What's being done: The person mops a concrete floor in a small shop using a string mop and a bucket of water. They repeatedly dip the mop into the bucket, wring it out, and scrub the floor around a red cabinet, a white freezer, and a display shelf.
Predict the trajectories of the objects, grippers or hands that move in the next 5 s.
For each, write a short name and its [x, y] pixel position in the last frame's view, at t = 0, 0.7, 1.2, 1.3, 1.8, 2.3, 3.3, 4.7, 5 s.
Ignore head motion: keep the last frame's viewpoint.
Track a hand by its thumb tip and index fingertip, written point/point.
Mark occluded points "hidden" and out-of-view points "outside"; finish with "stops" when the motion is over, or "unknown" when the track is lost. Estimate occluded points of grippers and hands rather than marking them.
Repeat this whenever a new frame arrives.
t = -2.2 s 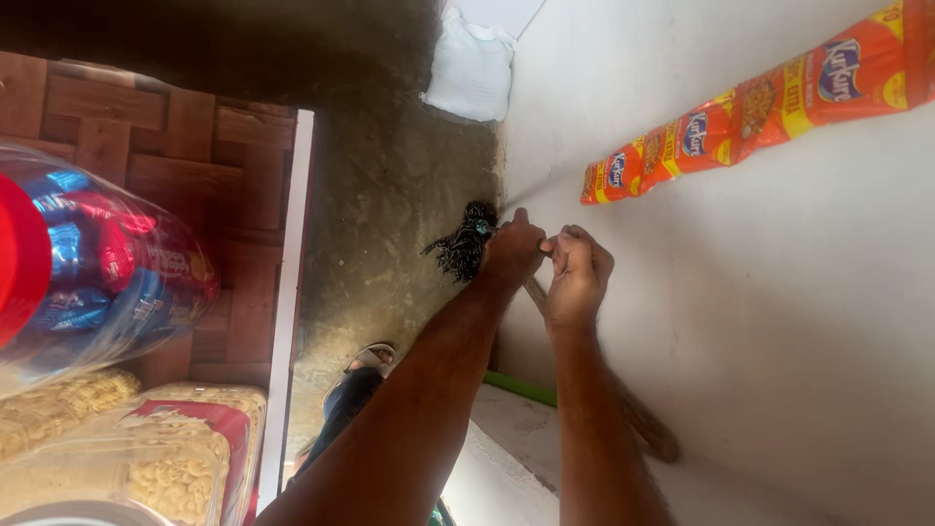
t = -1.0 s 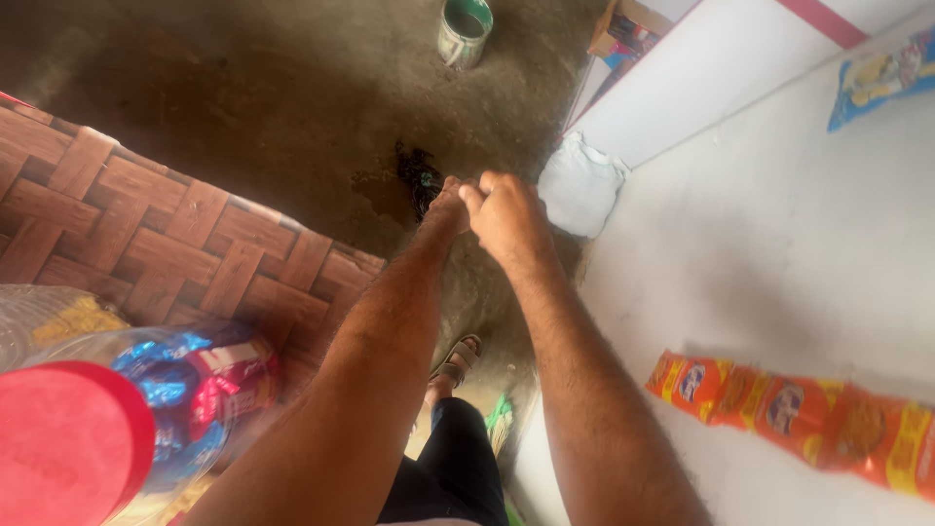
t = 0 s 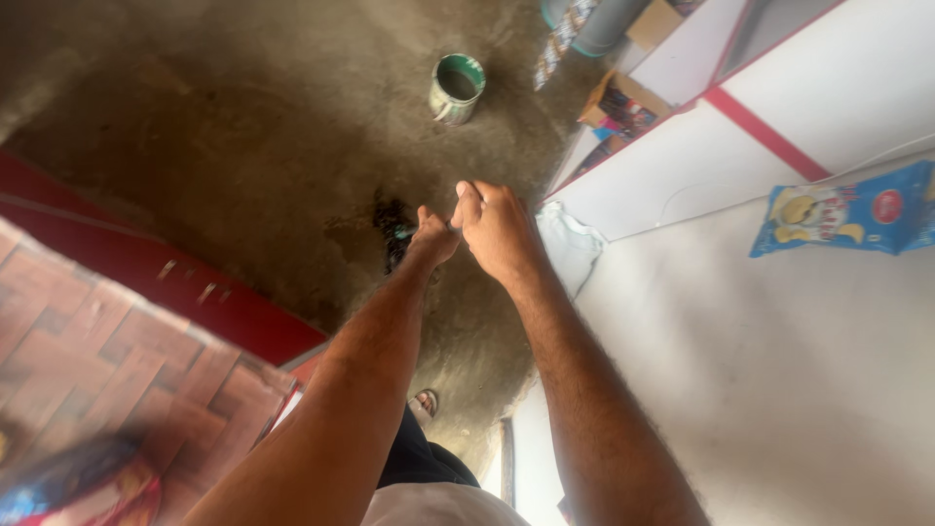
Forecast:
black string mop with long handle: [397, 232] [457, 188] [533, 120] [533, 110] [610, 48] [552, 171] [543, 355] [517, 175] [460, 156]
left hand: [462, 226]/[439, 213] [526, 190]/[527, 182] [579, 163]/[576, 163] [592, 157]/[590, 157] [559, 148]/[565, 141] [510, 283]/[509, 278] [436, 390]/[446, 375] [422, 261]/[427, 256] [377, 256]/[383, 248]
right hand: [462, 182]/[461, 217] [585, 110]/[575, 149] [635, 80]/[619, 91] [664, 74]/[640, 96] [602, 84]/[574, 92] [572, 253]/[531, 228] [448, 411]/[437, 369] [411, 282]/[387, 248] [356, 194]/[325, 165]

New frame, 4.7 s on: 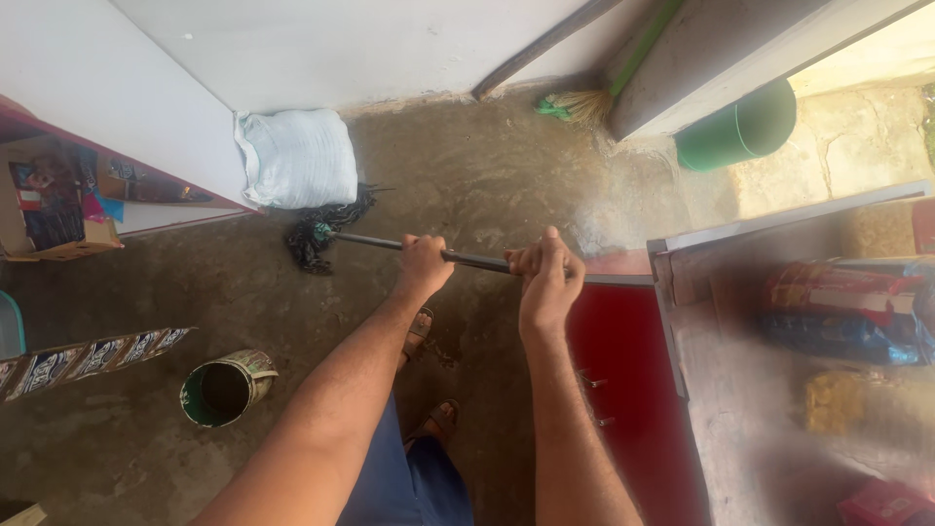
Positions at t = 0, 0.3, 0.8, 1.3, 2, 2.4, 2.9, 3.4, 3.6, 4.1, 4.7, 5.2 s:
black string mop with long handle: [324, 234] [369, 297] [452, 367] [235, 383] [390, 332] [510, 274] [529, 245] [529, 187] [516, 176] [564, 192] [642, 47] [618, 1]
left hand: [456, 254]/[445, 254] [488, 290]/[477, 292] [539, 346]/[529, 360] [365, 320]/[354, 325] [488, 262]/[481, 265] [564, 249]/[558, 246] [588, 226]/[578, 207] [603, 190]/[593, 157] [589, 173]/[578, 149] [618, 123]/[602, 119] [758, 14]/[731, 22] [700, 8]/outside
right hand: [556, 227]/[543, 271] [559, 326]/[548, 374] [559, 389]/[560, 437] [350, 317]/[364, 358] [444, 273]/[466, 320] [536, 248]/[550, 287] [577, 183]/[580, 222] [600, 98]/[596, 142] [579, 79]/[575, 123] [612, 14]/[608, 72] outside outside

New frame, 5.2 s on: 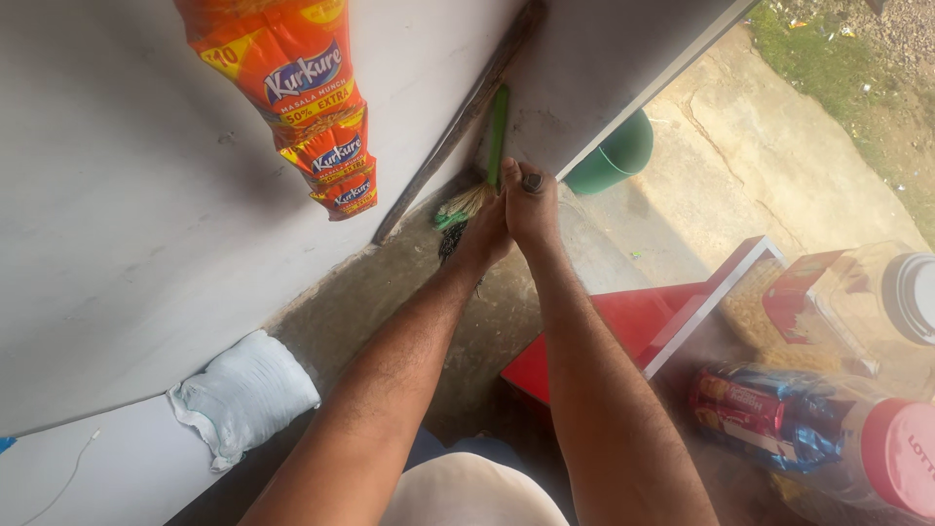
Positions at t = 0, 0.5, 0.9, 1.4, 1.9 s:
black string mop with long handle: [454, 241] [475, 248] [520, 220] [511, 165] [486, 205]
left hand: [523, 212]/[520, 184] [536, 195]/[530, 167] [564, 131]/[554, 107] [544, 71]/[536, 44] [494, 93]/[490, 68]
right hand: [510, 163]/[508, 191] [526, 132]/[534, 162] [563, 74]/[567, 86] outside [497, 100]/[515, 99]

